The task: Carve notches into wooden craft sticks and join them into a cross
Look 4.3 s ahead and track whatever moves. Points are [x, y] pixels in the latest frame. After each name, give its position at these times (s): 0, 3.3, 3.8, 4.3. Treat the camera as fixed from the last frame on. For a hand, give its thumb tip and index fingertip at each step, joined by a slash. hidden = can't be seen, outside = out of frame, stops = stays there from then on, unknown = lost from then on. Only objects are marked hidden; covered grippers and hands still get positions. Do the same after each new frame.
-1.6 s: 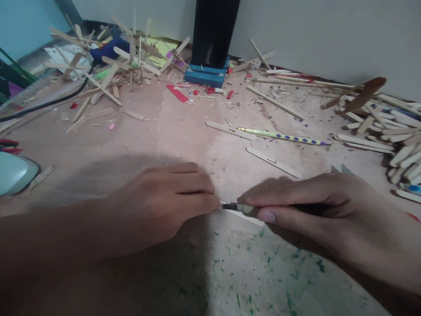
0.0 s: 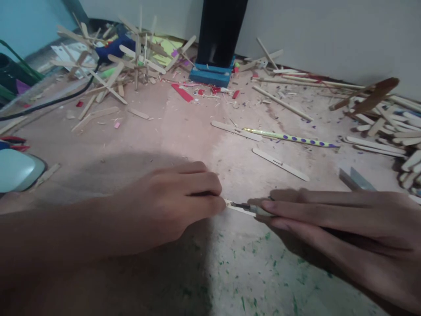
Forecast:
left hand: [211, 201]/[222, 210] [216, 207]/[225, 212] [206, 194]/[217, 209] [206, 193]/[223, 206]
right hand: [282, 222]/[260, 212] [277, 229]/[259, 211] [279, 221]/[257, 210] [279, 221]/[258, 215]

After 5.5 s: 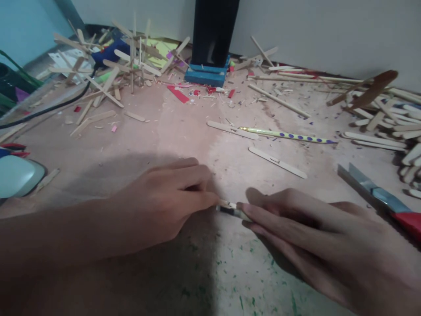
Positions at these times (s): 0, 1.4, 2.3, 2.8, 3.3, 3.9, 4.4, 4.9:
carving knife with pale wooden handle: [243, 215] [253, 213] [254, 216] [265, 209] [276, 192] [258, 207] [254, 207] [250, 207]
notched wooden craft stick: [225, 204] [222, 203] [221, 205] [229, 205] [228, 195] [227, 197] stops
left hand: [202, 195]/[208, 212] [203, 193]/[208, 212] [204, 193]/[209, 212] [209, 202]/[219, 211] [212, 190]/[216, 199] [212, 196]/[216, 201] [214, 198]/[216, 205] [213, 196]/[219, 205]
right hand: [273, 229]/[244, 215] [272, 227]/[253, 215] [274, 223]/[255, 215] [288, 219]/[265, 209] [305, 198]/[275, 193] [282, 212]/[260, 209] [284, 215]/[261, 210] [276, 223]/[257, 212]

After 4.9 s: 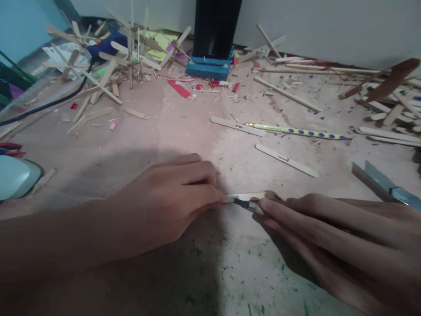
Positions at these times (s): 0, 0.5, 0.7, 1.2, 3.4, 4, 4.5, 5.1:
carving knife with pale wooden handle: [258, 208] [253, 204] [268, 198] [269, 199] [262, 220] [253, 219] [266, 227] [266, 225]
notched wooden craft stick: [230, 198] [228, 198] [232, 199] [233, 198] [222, 209] [219, 207] [222, 205] [225, 210]
left hand: [218, 197]/[224, 206] [216, 196]/[221, 207] [216, 196]/[221, 206] [218, 198]/[221, 206] [208, 191]/[216, 208] [207, 187]/[220, 207] [211, 195]/[217, 208] [209, 229]/[203, 243]
right hand: [287, 226]/[265, 214] [287, 214]/[258, 209] [288, 207]/[270, 199] [299, 207]/[278, 201] [292, 231]/[262, 214] [285, 232]/[251, 216] [311, 241]/[268, 231] [300, 234]/[265, 222]

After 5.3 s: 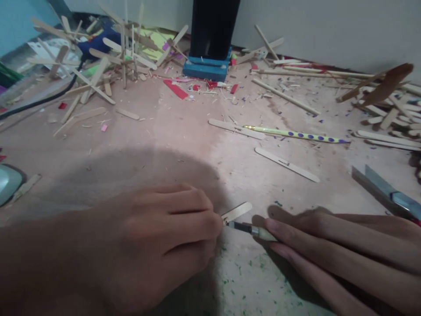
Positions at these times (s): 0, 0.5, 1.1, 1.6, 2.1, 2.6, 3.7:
carving knife with pale wooden handle: [264, 234] [261, 224] [260, 227] [274, 221] [285, 208] [271, 216] [260, 226]
notched wooden craft stick: [226, 218] [225, 217] [225, 214] [225, 204] [224, 201] [224, 196] [220, 211]
left hand: [213, 240]/[195, 259] [214, 249]/[189, 267] [216, 248]/[189, 264] [202, 221]/[225, 217] [204, 193]/[222, 205] [209, 193]/[218, 201] [206, 194]/[213, 215]
right hand: [303, 246]/[264, 234] [302, 242]/[264, 225] [300, 243]/[264, 224] [307, 231]/[277, 209] [321, 220]/[288, 199] [314, 228]/[271, 211] [264, 244]/[235, 225]

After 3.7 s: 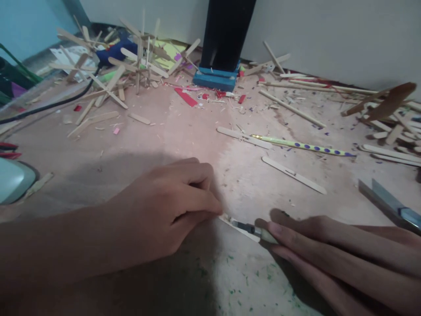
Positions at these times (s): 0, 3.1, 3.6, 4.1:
carving knife with pale wooden handle: [266, 235] hidden hidden [258, 238]
left hand: [213, 201]/[219, 221] [197, 234]/[187, 244] [206, 229]/[193, 240] [202, 229]/[184, 244]

